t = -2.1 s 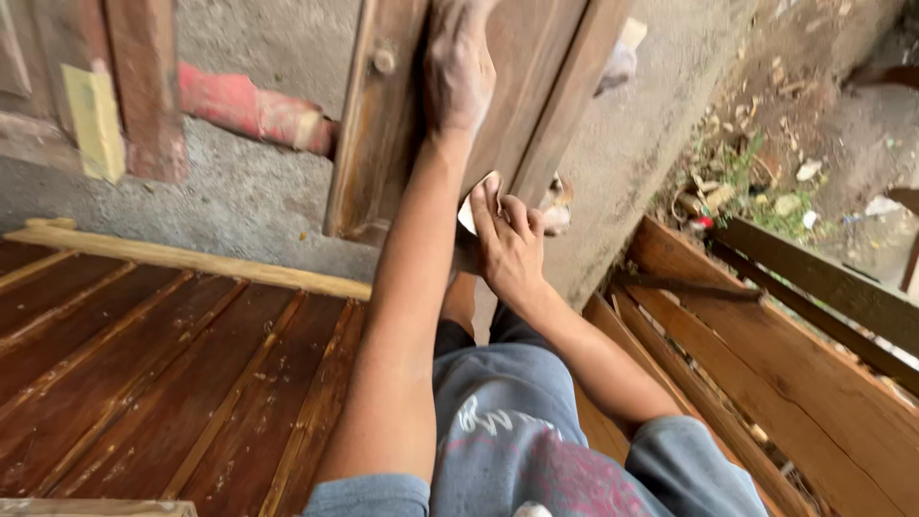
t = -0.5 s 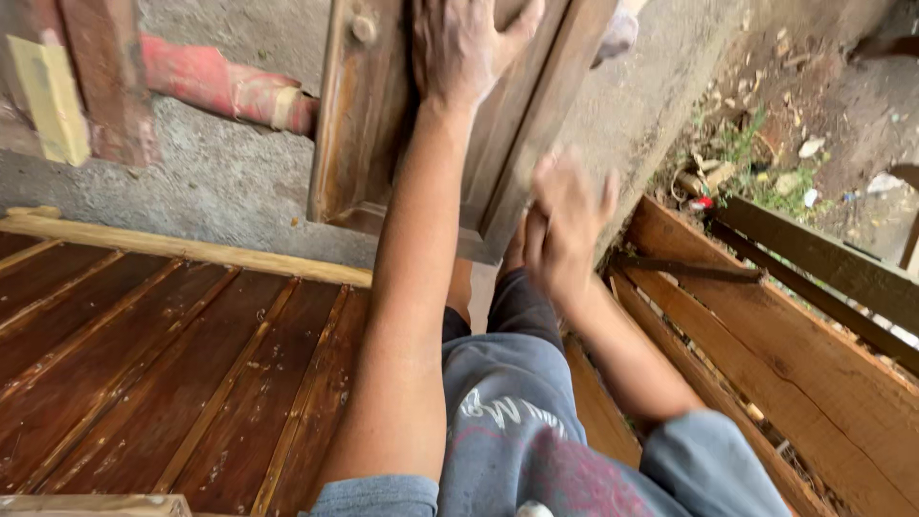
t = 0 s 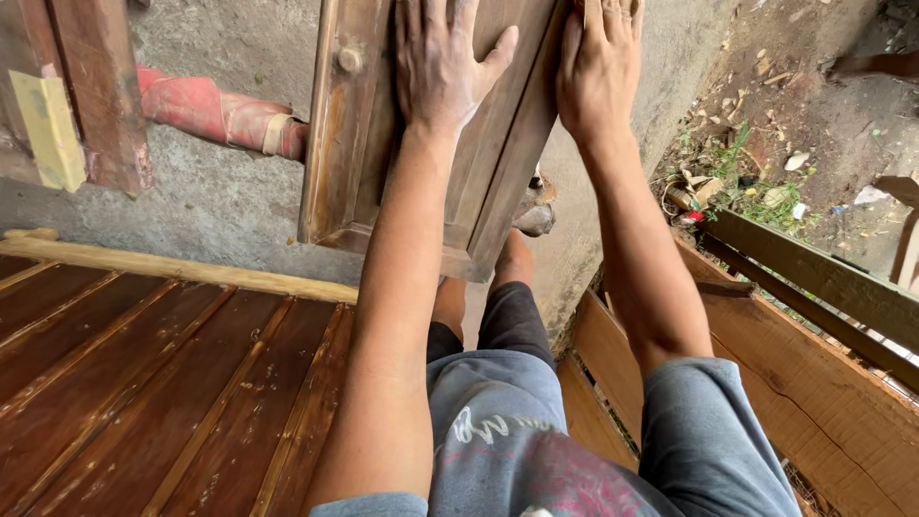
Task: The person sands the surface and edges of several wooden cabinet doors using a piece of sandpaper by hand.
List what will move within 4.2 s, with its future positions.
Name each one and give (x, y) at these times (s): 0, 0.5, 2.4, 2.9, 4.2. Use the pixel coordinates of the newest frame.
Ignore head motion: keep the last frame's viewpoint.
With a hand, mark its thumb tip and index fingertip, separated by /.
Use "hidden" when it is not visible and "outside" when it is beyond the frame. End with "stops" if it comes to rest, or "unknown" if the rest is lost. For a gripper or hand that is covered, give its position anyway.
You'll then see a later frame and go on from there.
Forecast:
small piece of reddish sandpaper: hidden (558, 108) (480, 217) (525, 131) outside
left hand: (510, 27)/outside (507, 29)/outside (479, 28)/outside (461, 35)/outside (496, 88)/(476, 47)
right hand: (568, 48)/(577, 0) (550, 119)/(564, 79) (512, 229)/(482, 203) (523, 174)/(515, 141) (655, 4)/outside

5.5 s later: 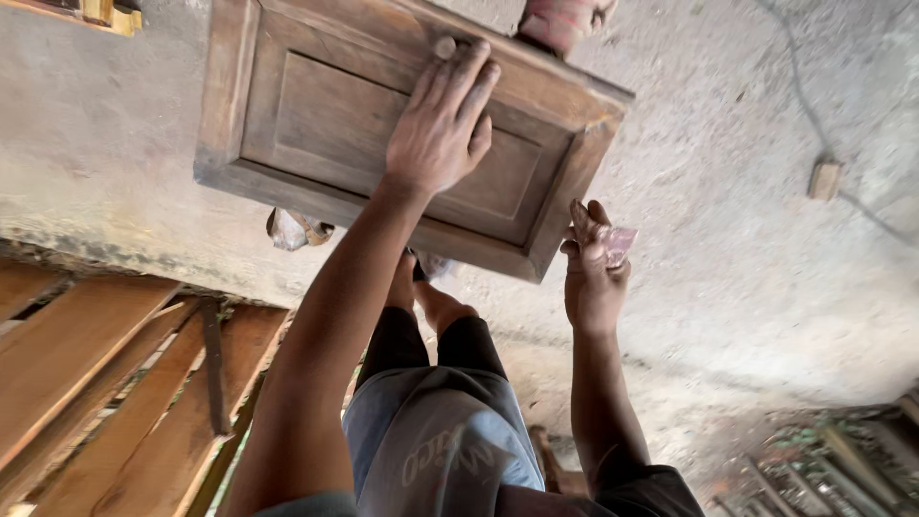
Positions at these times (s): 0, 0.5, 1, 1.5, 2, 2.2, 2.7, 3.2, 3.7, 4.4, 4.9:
small piece of reddish sandpaper: (613, 244) (614, 104) (590, 61) (652, 70) (859, 132) (898, 161) outside (860, 267) (821, 227) (887, 147) outside
left hand: (486, 108)/(485, 56) (503, 37)/outside outside outside (851, 112)/(900, 56) (881, 123)/(880, 130) (841, 177)/(830, 175) (812, 223)/(812, 218) (822, 208)/(825, 200) outside outside
right hand: (600, 243)/(591, 210) (613, 117)/(609, 88) (593, 80)/(560, 68) (650, 75)/(639, 63) (864, 122)/(874, 101) outside outside (902, 303)/(915, 291) (803, 372)/(811, 363) (698, 353)/(692, 343) (853, 338)/(838, 323)

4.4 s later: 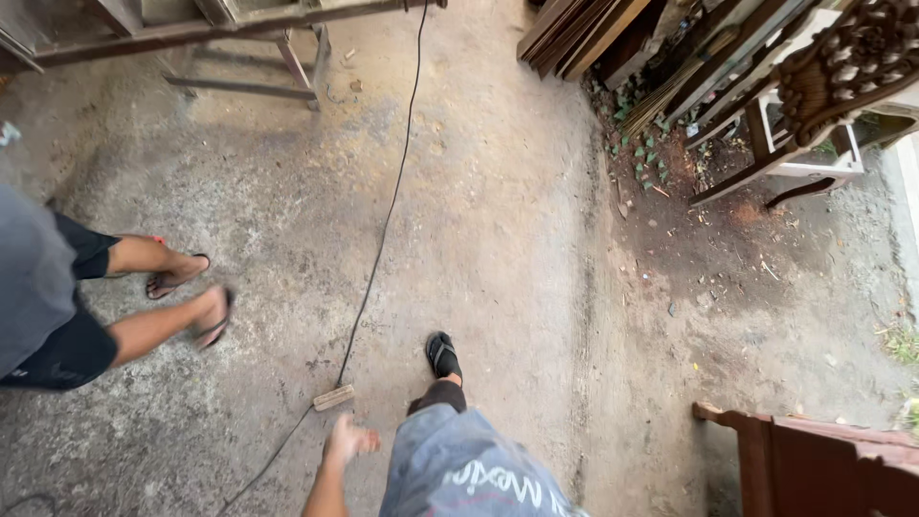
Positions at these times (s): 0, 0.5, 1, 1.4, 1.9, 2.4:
small piece of reddish sandpaper: (365, 439) (263, 356) (153, 440) (255, 392) (221, 412) (286, 503)
yellow corded angle grinder: hidden hidden hidden (428, 185) (428, 185) outside
left hand: (365, 413)/(357, 393) (254, 340)/(252, 323) (161, 420)/(162, 421) (259, 371)/(260, 381) (221, 377)/(222, 410) (246, 504)/(279, 505)
right hand: (584, 437)/(582, 436) (469, 424)/(473, 418) (532, 425)/(541, 418) (536, 445)/(551, 428) (620, 250)/(674, 226) outside

